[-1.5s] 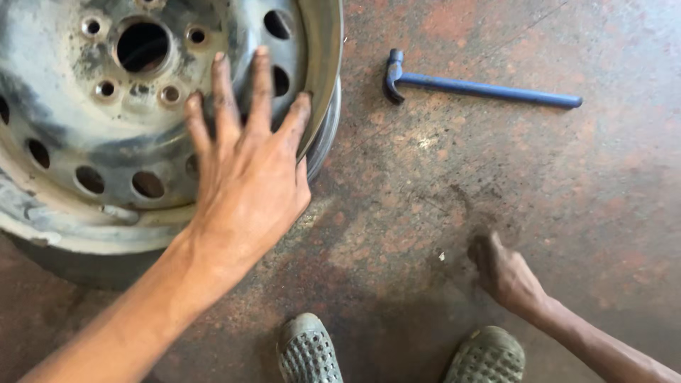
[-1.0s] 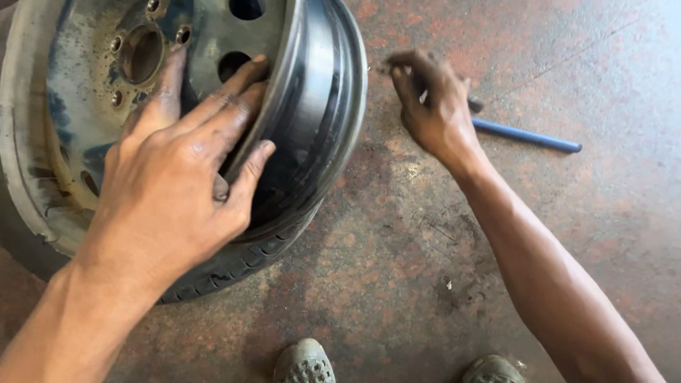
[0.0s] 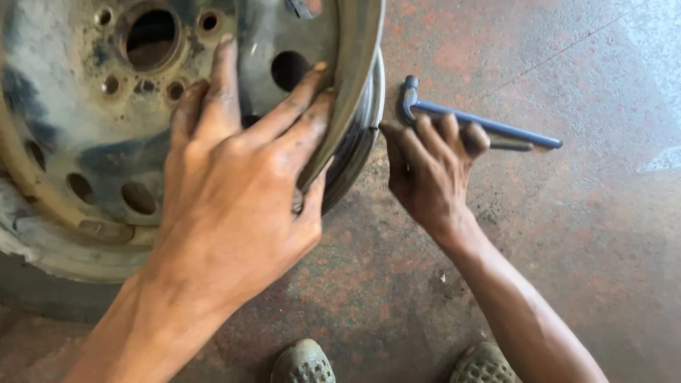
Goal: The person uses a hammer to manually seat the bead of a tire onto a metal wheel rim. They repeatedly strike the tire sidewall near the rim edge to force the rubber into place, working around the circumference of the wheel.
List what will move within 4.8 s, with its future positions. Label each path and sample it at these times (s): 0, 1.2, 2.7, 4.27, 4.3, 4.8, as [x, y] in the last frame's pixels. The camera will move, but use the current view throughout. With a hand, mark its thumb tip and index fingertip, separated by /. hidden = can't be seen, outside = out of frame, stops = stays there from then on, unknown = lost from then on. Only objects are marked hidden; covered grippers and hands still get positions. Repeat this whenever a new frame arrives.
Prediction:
steel wheel rim: [160, 85] [168, 78] [147, 77] [143, 142] [142, 141] [119, 152]
thin dark metal scraper: [458, 138] [442, 96] [442, 125] [405, 198] [411, 187] hidden
left hand: [318, 170]/[329, 97] [317, 168]/[330, 91] [311, 183]/[330, 94] [318, 191]/[326, 117] [318, 193]/[325, 116] [168, 290]/[113, 267]
right hand: [388, 113]/[384, 115] [392, 85]/[392, 82] [384, 117]/[380, 120] [370, 171]/[361, 175] [371, 168]/[362, 172] [400, 18]/[396, 35]

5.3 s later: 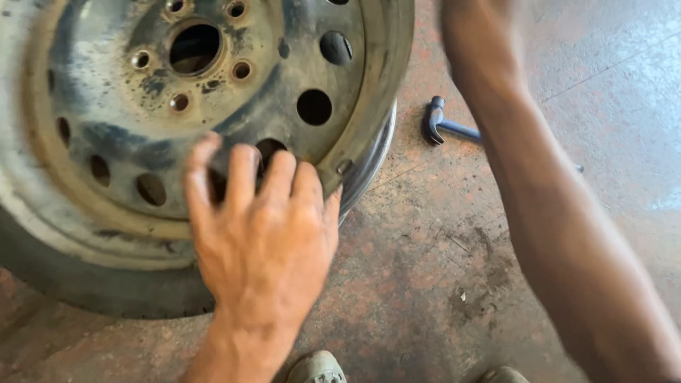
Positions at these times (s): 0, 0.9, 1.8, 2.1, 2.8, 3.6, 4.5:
steel wheel rim: [197, 85] [207, 58] [215, 53] [214, 52] [216, 60] [213, 75] [187, 77]
thin dark metal scraper: hidden [446, 129] [450, 99] [453, 68] hidden hidden hidden
left hand: [339, 180]/[304, 173] [343, 147]/[326, 130] [340, 141]/[323, 130] [339, 147]/[322, 128] [338, 140]/[319, 136] [342, 134]/[321, 132] [198, 230]/[134, 206]
right hand: outside [402, 118]/[399, 122] [403, 99]/[400, 101] [411, 75]/[410, 78] [408, 94]/[405, 100] [399, 132]/[395, 131] [433, 30]/[447, 10]

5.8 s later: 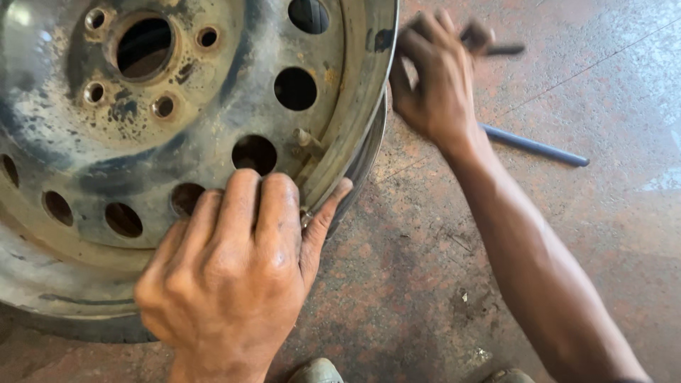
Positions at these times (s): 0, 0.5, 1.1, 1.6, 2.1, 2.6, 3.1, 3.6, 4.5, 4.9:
steel wheel rim: [154, 96] [161, 98] [161, 120] [158, 135] [152, 143] [149, 157] [150, 162] [154, 165] [130, 195] [141, 184]
thin dark metal scraper: [452, 46] [438, 128] [432, 142] [445, 100] [449, 136] [429, 153] [413, 180] [411, 192] [408, 212] [424, 152]
left hand: [337, 194]/[272, 207] [343, 193]/[268, 219] [341, 200]/[266, 222] [348, 189]/[270, 215] [348, 200]/[274, 206] [343, 204]/[267, 215] [343, 202]/[266, 218] [343, 198]/[270, 218] [340, 208]/[266, 224] [343, 212]/[266, 225]
right hand: [397, 60]/[397, 63] [390, 129]/[386, 130] [389, 130]/[383, 131] [393, 88]/[395, 79] [393, 122]/[394, 124] [378, 140]/[377, 137] [386, 174]/[383, 170] [384, 128]/[389, 126] [372, 195]/[378, 207] [386, 138]/[390, 151]

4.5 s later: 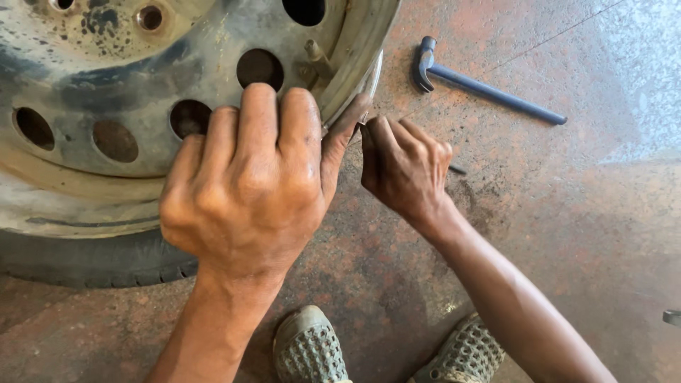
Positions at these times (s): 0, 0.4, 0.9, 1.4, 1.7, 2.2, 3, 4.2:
steel wheel rim: [138, 53] [151, 41] [127, 13] outside outside outside outside [133, 28]
thin dark metal scraper: [410, 146] [427, 89] [412, 137] [423, 114] [430, 99] [442, 75] [442, 65] [440, 71]
left hand: [363, 99]/[281, 118] [366, 103]/[282, 119] [255, 178]/[158, 184] [245, 176]/[152, 136] [300, 130]/[211, 147] [340, 92]/[272, 81] [353, 87]/[274, 93] [347, 94]/[273, 90]
right hand: [374, 127]/[379, 141] [390, 71]/[393, 87] [375, 128]/[383, 137] outside outside [392, 59]/[405, 76] [396, 40]/[402, 61] [389, 42]/[402, 60]

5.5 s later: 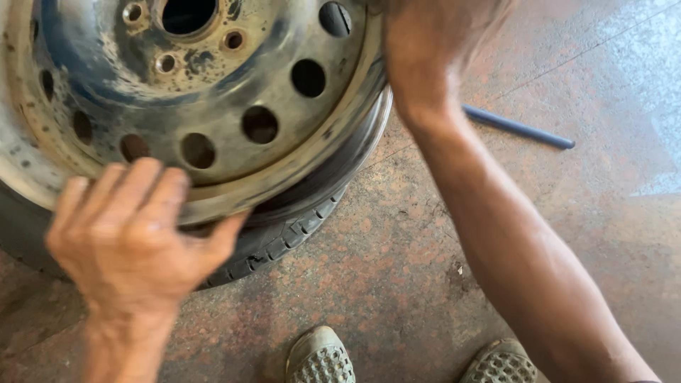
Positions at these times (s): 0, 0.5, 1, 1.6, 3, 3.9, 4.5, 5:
steel wheel rim: [191, 64] [199, 48] [212, 46] [207, 54] [208, 62] [200, 72] [200, 52] [216, 47]
thin dark metal scraper: hidden [446, 79] [453, 90] [443, 133] [446, 140] [452, 106] [456, 82] [463, 117]
left hand: [247, 206]/[175, 195] [324, 149]/[274, 138] [335, 143]/[292, 129] [340, 138]/[293, 132] [353, 131]/[284, 155] [226, 216]/[145, 196] [331, 144]/[295, 129] [343, 131]/[327, 113]
right hand: outside/[425, 1] [421, 52]/[424, 70] [407, 81]/[416, 102] [399, 110]/[410, 130] [404, 113]/[415, 131] [446, 9]/[434, 38] [427, 57]/[428, 67] [416, 99]/[418, 105]

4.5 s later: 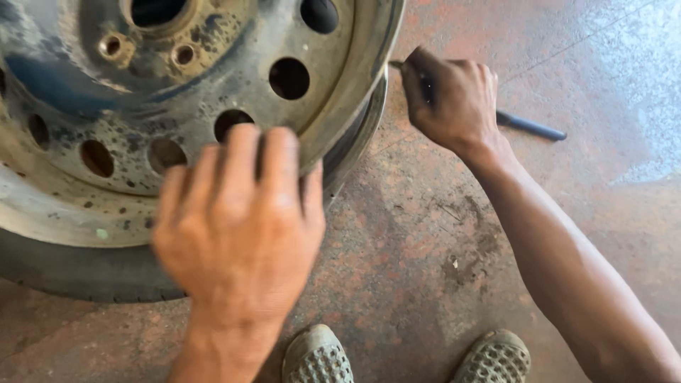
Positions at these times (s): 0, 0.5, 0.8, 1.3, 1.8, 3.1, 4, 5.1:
steel wheel rim: [170, 64] [188, 58] [182, 55] [180, 60] [165, 68] [169, 56] [177, 84] [154, 80]
thin dark metal scraper: [442, 88] [449, 124] [447, 121] [441, 92] [421, 169] [425, 111] [437, 139] hidden
left hand: [317, 158]/[279, 145] [329, 145]/[312, 128] [331, 148]/[313, 147] [316, 142]/[302, 149] [322, 146]/[306, 142] [314, 146]/[297, 145] [312, 139]/[298, 148] [234, 226]/[144, 243]
right hand: [412, 63]/[413, 73] [401, 105]/[403, 111] [400, 109]/[403, 119] [390, 81]/[398, 95] [389, 136]/[394, 150] [388, 97]/[393, 117] [389, 113]/[398, 126] [405, 18]/[399, 46]

